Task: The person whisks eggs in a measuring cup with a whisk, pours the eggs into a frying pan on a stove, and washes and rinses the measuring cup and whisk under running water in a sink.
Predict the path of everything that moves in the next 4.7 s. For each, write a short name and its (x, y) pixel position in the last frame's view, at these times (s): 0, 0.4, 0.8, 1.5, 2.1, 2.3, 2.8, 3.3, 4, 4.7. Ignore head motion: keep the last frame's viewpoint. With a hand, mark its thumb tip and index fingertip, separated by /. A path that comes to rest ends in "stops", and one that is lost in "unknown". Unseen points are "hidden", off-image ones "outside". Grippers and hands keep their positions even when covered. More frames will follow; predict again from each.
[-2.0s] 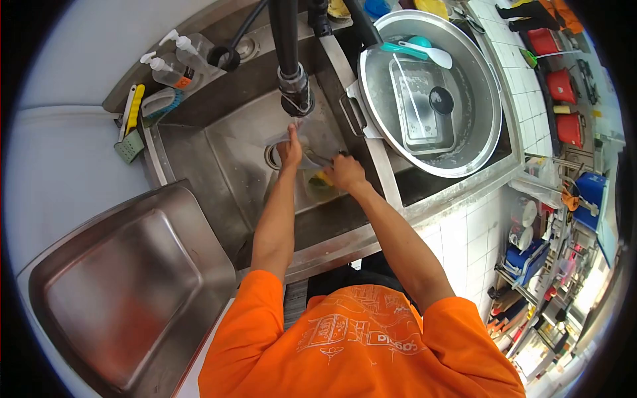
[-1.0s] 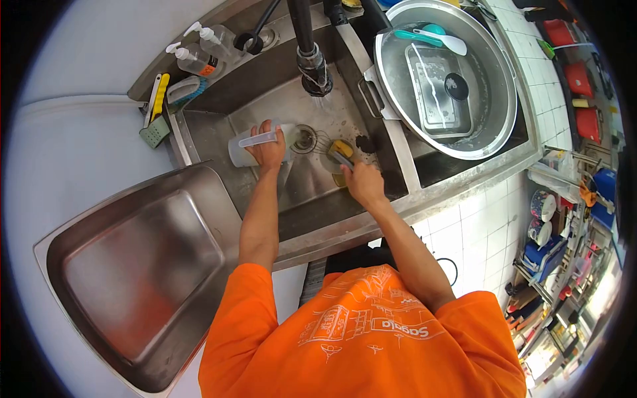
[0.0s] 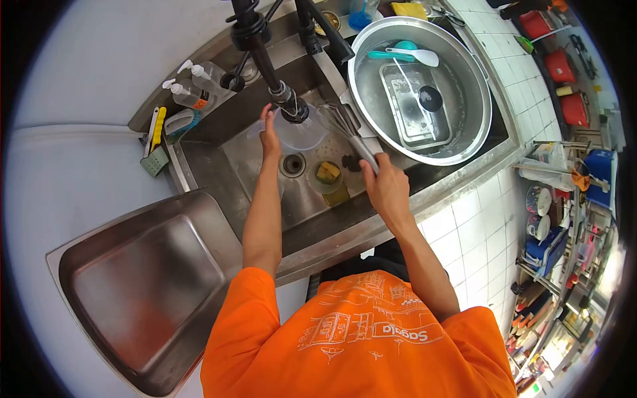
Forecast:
translucent plastic measuring cup: (298, 126) (306, 118) (311, 117) (299, 119) (276, 116) (279, 114) (292, 131) (287, 133) (294, 127) (295, 129)
metal wire whisk: (352, 136) (317, 139) (310, 129) (305, 128) (304, 130) (301, 126) (308, 126) (315, 126) (304, 134) (309, 133)
left hand: (267, 112)/(267, 105) (273, 99)/(272, 93) (285, 98)/(289, 92) (266, 110)/(271, 114) (281, 135)/(283, 130) (283, 136)/(288, 131) (293, 150)/(301, 142) (288, 154)/(294, 149) (288, 150)/(297, 142) (290, 154)/(298, 148)
right hand: (362, 162)/(374, 162) (319, 136)/(328, 135) (323, 142)/(332, 135) (315, 141)/(326, 133) (321, 132)/(331, 128) (311, 123)/(322, 119) (307, 143)/(323, 136) (319, 143)/(336, 141) (308, 134)/(323, 125) (311, 121)/(329, 121)

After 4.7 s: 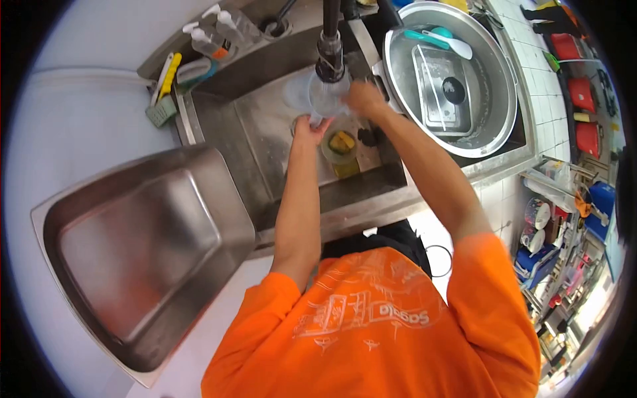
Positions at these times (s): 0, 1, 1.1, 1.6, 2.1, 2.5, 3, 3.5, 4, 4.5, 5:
translucent plastic measuring cup: (317, 93) (311, 94) (308, 94) (309, 92) (311, 89) (316, 91) (307, 99) (316, 96) (309, 94) (310, 98) (304, 99)
metal wire whisk: (334, 98) (329, 90) hidden hidden hidden hidden (323, 89) (328, 101) (315, 109) (325, 91) (310, 102)
right hand: (339, 86)/(357, 90) (331, 93)/(343, 91) (329, 88)/(343, 87) (325, 99)/(334, 96) (340, 91)/(353, 92) (332, 93)/(346, 91) (330, 96)/(342, 95) (323, 109)/(336, 110) (322, 94)/(334, 95) (324, 100)/(331, 103) (320, 97)/(330, 96)

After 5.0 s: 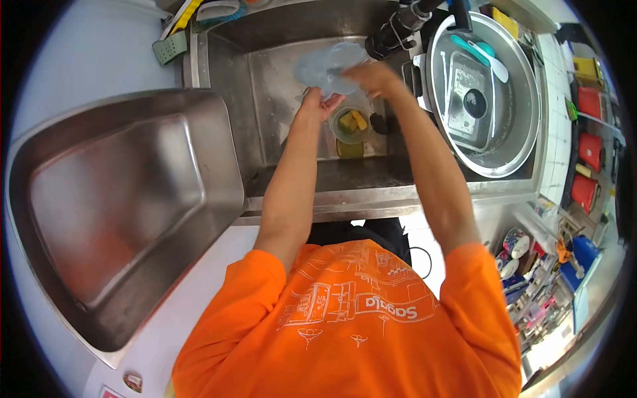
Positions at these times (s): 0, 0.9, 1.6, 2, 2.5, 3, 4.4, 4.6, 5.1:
translucent plastic measuring cup: (329, 68) (323, 66) (335, 64) (332, 69) (334, 71) (331, 61) (302, 74) (283, 75) (311, 77)
metal wire whisk: (337, 73) (353, 62) (353, 72) (336, 84) hidden hidden (314, 88) (351, 91) (369, 65)
left hand: (324, 88)/(333, 87) (315, 84)/(325, 84) (321, 83)/(331, 85) (319, 87)/(329, 87) (322, 89)/(331, 90) (315, 81)/(325, 81) (296, 88)/(301, 90) (278, 97)/(274, 100) (283, 96)/(273, 99)
right hand: (351, 71)/(360, 72) (349, 72)/(352, 72) (359, 75)/(363, 81) (340, 89)/(350, 88) (355, 76)/(363, 72) (342, 79)/(353, 73) (324, 94)/(336, 91) (359, 103)/(371, 105) (364, 86)/(378, 87)

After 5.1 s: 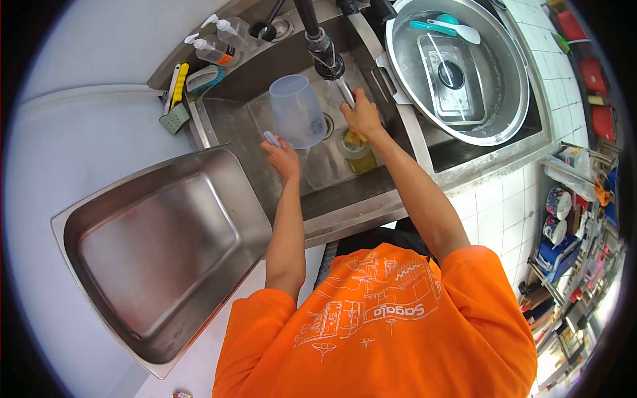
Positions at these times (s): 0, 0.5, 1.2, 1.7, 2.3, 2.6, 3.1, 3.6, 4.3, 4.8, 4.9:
translucent plastic measuring cup: (297, 111) (288, 118) (281, 107) (310, 90) (338, 89) (309, 86) (303, 73) (320, 79) (321, 94) (332, 102) (335, 91)
metal wire whisk: (339, 84) (325, 81) (363, 105) (380, 106) (363, 94) hidden hidden hidden hidden hidden hidden
left hand: (279, 136)/(271, 140) (288, 145)/(297, 139) (296, 130)/(303, 121) (323, 119)/(331, 109) (343, 117)/(353, 112) (320, 106)/(331, 104) (305, 102)/(319, 99) (314, 103)/(327, 99) (312, 119)/(329, 120) (324, 122)/(338, 121) (323, 119)/(338, 118)
right hand: (341, 105)/(356, 99) (314, 73)/(317, 76) (366, 127)/(376, 129) (387, 139)/(396, 130) (367, 115)/(374, 106) (330, 90)/(341, 87) (331, 96)/(338, 85) (335, 102)/(343, 97) (338, 104)/(337, 96) (349, 97)/(356, 85) (345, 92)/(351, 81)

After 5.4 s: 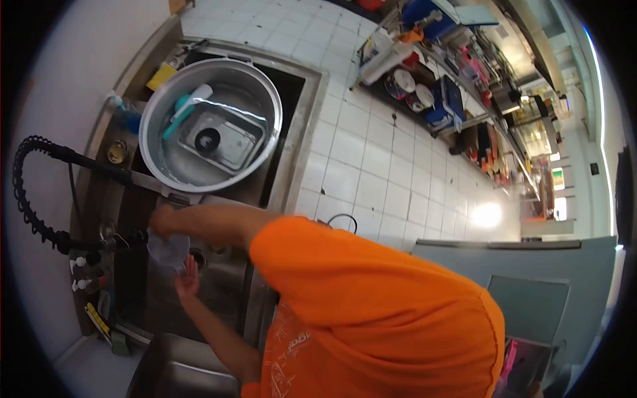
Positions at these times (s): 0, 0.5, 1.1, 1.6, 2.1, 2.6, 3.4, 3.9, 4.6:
translucent plastic measuring cup: (168, 244) (167, 244) (169, 249) (159, 246) (162, 230) (151, 232) (178, 297) (159, 295) (173, 292)
metal wire whisk: hidden hidden hidden hidden hidden (199, 216) (162, 257) (143, 251) (179, 237)
left hand: (176, 268)/(184, 258) (177, 267)/(184, 256) (180, 273)/(188, 263) (170, 270)/(179, 258) (169, 255)/(179, 246) (154, 227)/(152, 217) (190, 295)/(194, 292) (183, 311)/(184, 317) (191, 304)/(197, 304)
right hand: (165, 239)/(161, 229) (171, 246)/(168, 235) (174, 244)/(178, 231) (163, 239)/(166, 233) (188, 247)/(190, 241) (236, 222)/(240, 214) (140, 244)/(145, 239) (156, 248)/(161, 250) (209, 240)/(207, 227)

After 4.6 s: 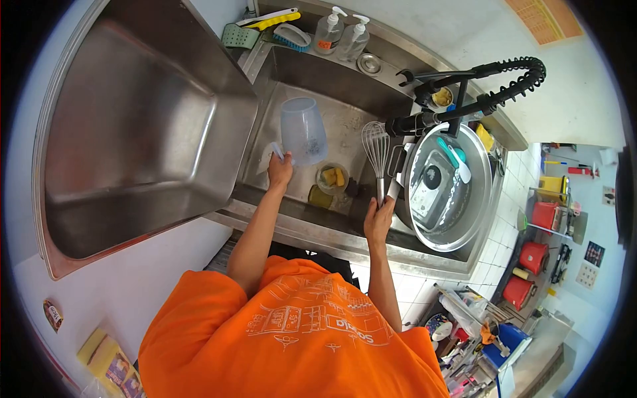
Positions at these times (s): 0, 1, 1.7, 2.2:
translucent plastic measuring cup: (303, 130) (341, 132) (312, 143) (325, 138)
metal wire whisk: (378, 164) (425, 179) (411, 96) (458, 202)
left hand: (290, 150)/(285, 154) (327, 143)/(336, 146) (296, 162)/(306, 163) (304, 153)/(317, 155)
right hand: (374, 197)/(385, 195) (413, 191)/(414, 198) (413, 109)/(420, 106) (450, 219)/(454, 219)

